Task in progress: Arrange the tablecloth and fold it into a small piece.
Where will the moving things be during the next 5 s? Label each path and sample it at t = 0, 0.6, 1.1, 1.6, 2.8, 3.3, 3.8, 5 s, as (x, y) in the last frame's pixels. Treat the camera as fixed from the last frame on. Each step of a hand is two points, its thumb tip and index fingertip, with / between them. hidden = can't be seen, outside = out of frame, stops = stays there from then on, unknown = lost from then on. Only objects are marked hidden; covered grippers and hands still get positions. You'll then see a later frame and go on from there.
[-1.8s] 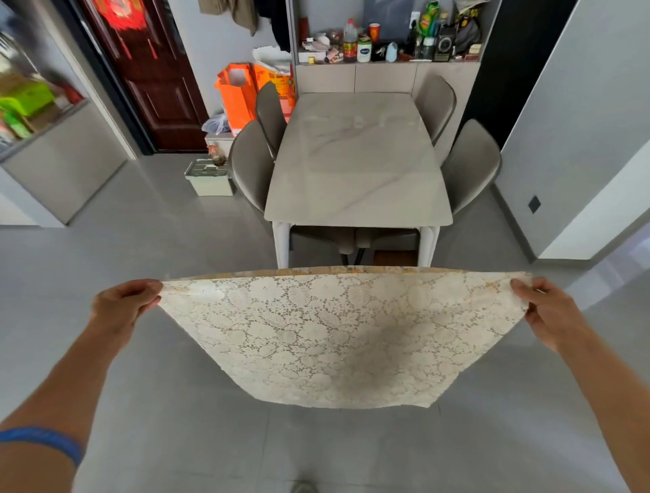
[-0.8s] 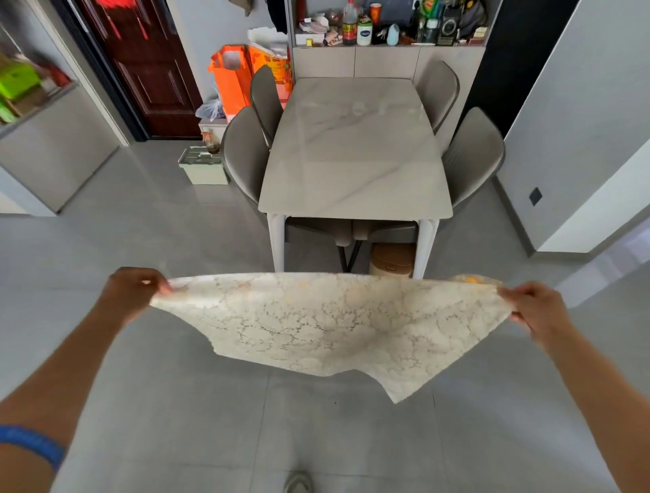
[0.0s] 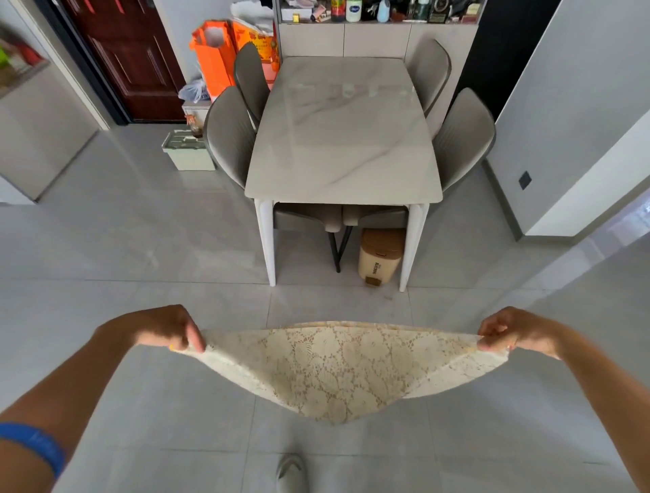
cream lace tablecloth: (340, 366) (357, 337) (378, 364) (367, 419) (342, 299) (348, 286) (356, 261) (371, 206)
left hand: (170, 347)/(197, 355) (305, 362)/(319, 346) (369, 368)/(368, 367) (361, 369)/(366, 365) (262, 242)/(266, 234) (268, 228)/(267, 215) (273, 221)/(280, 226) (301, 163)/(303, 150)
right hand: (485, 352)/(486, 351) (396, 372)/(394, 370) (353, 362)/(354, 365) (366, 379)/(366, 363) (442, 240)/(448, 237) (459, 225)/(459, 222) (430, 273)/(424, 272) (444, 164)/(451, 160)

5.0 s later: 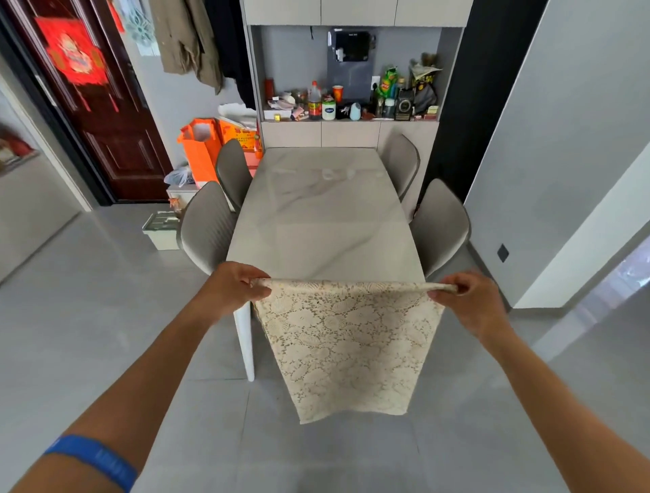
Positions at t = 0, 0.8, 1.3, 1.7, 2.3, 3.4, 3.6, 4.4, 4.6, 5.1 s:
cream lace tablecloth: (350, 346) (332, 185) (329, 126) (312, 209) (314, 216) stops
left hand: (271, 295)/(272, 282) (284, 120)/(285, 116) (281, 146)/(285, 138) (277, 255)/(284, 249) (291, 234)/(295, 229) (283, 232)/(280, 231) (283, 233)/(277, 230) (284, 246)/(283, 245) (287, 251)/(289, 249) (275, 238)/(282, 239)
right hand: (427, 294)/(435, 292) (374, 124)/(379, 125) (374, 151)/(375, 140) (360, 257)/(354, 253) (342, 231)/(339, 223) (349, 224)/(349, 222) (350, 222)/(352, 219) (353, 246)/(357, 251) (361, 244)/(360, 247) (367, 225)/(360, 224)

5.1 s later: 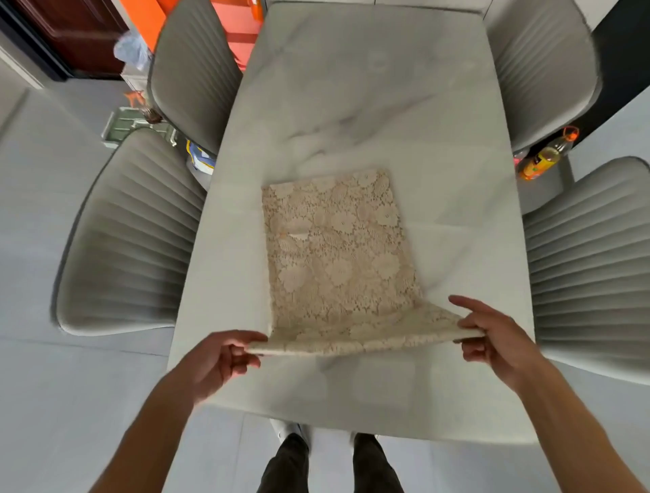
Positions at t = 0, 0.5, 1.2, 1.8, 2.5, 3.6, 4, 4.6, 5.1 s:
cream lace tablecloth: (343, 274) (336, 254) (337, 265) (340, 287) (335, 246) (351, 262) (349, 262) (348, 278) (348, 288)
left hand: (250, 342)/(266, 338) (279, 280)/(266, 289) (271, 326)/(274, 340) (279, 353)/(272, 361) (292, 275)/(281, 264) (318, 307)/(312, 301) (338, 306)/(336, 315) (335, 346)/(320, 302) (301, 335)/(330, 314)
right hand: (459, 314)/(444, 302) (392, 267)/(394, 264) (415, 288)/(419, 306) (417, 333)/(426, 338) (398, 249)/(411, 244) (380, 347)/(370, 317) (376, 326)/(375, 298) (389, 324)/(391, 317) (391, 337)/(376, 315)

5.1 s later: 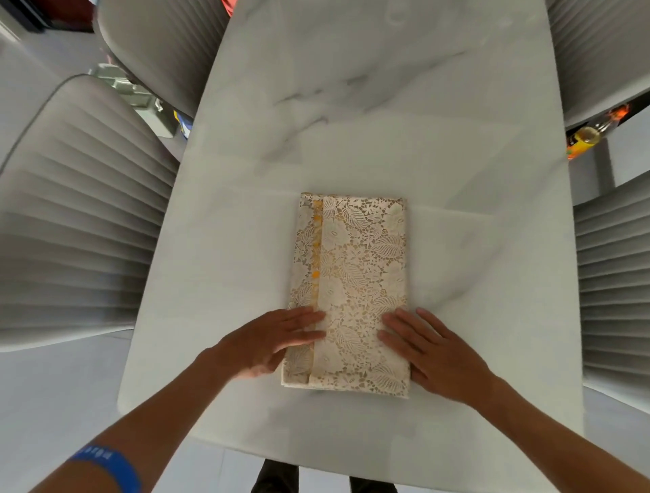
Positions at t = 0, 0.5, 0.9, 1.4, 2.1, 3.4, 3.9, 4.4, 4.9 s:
cream lace tablecloth: (349, 293) (352, 286) (354, 255) (353, 255) (354, 253) (349, 268) (348, 266) (339, 294) (243, 396)
left hand: (288, 349)/(325, 325) (304, 375)/(325, 327) (314, 268)/(309, 289) (301, 280)/(313, 256) (304, 291)/(310, 251) (341, 261)/(338, 229) (343, 263)/(342, 233) (344, 299)/(292, 287) (240, 386)/(232, 336)
right hand: (401, 357)/(383, 328) (396, 345)/(379, 325) (399, 268)/(403, 287) (400, 286)/(389, 267) (398, 298)/(399, 255) (354, 261)/(364, 232) (352, 261)/(363, 232) (353, 292)/(374, 286) (255, 346)/(266, 269)

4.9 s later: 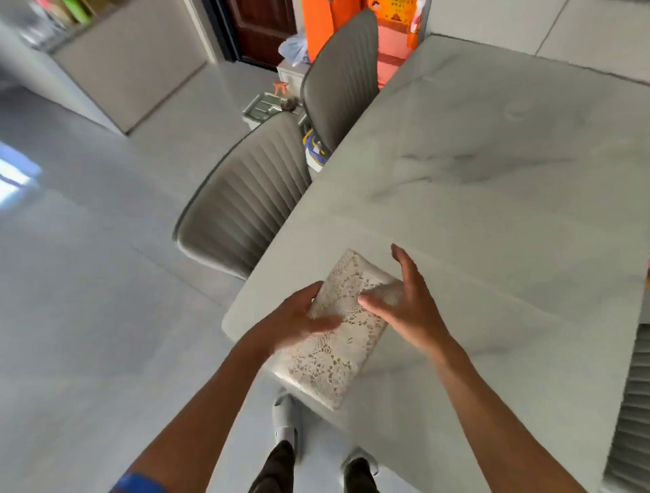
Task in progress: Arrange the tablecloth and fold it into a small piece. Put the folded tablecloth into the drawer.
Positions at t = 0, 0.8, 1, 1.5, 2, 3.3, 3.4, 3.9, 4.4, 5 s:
cream lace tablecloth: (335, 330) outside outside outside outside outside outside outside outside outside
left hand: (338, 322)/(337, 295) outside outside outside outside outside outside outside outside outside
right hand: (358, 300)/(372, 264) outside outside outside outside outside outside outside outside outside

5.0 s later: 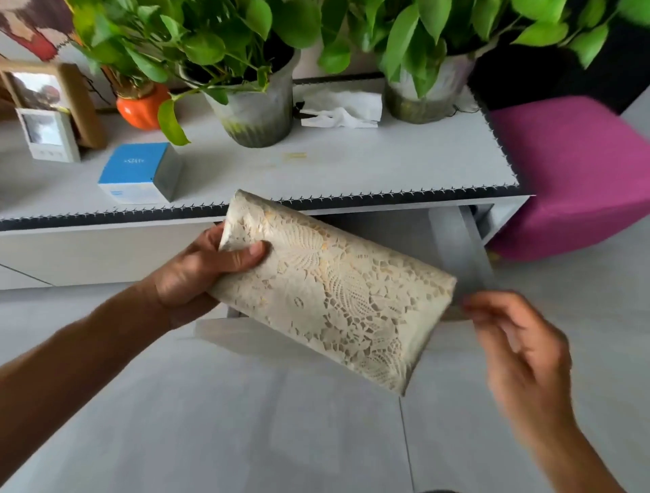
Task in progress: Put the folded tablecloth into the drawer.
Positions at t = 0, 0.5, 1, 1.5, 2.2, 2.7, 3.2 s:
cream lace tablecloth: (330, 290) (351, 263) (365, 292) (363, 303) (359, 310) (359, 310) hidden
grey cabinet drawer: (366, 300) (364, 326) (364, 326) (364, 326) (365, 325) (364, 288) (356, 241)
left hand: (266, 251)/(285, 240) (300, 250)/(308, 237) (307, 311)/(311, 277) (304, 318)/(300, 276) (322, 421)/(361, 416) (295, 351)/(328, 332) (272, 276)/(306, 237)
right hand: (458, 306)/(442, 296) (426, 286)/(405, 251) (415, 293)/(409, 283) (408, 305)/(405, 291) (412, 420)/(380, 383) (434, 350)/(389, 330) (425, 269)/(391, 225)

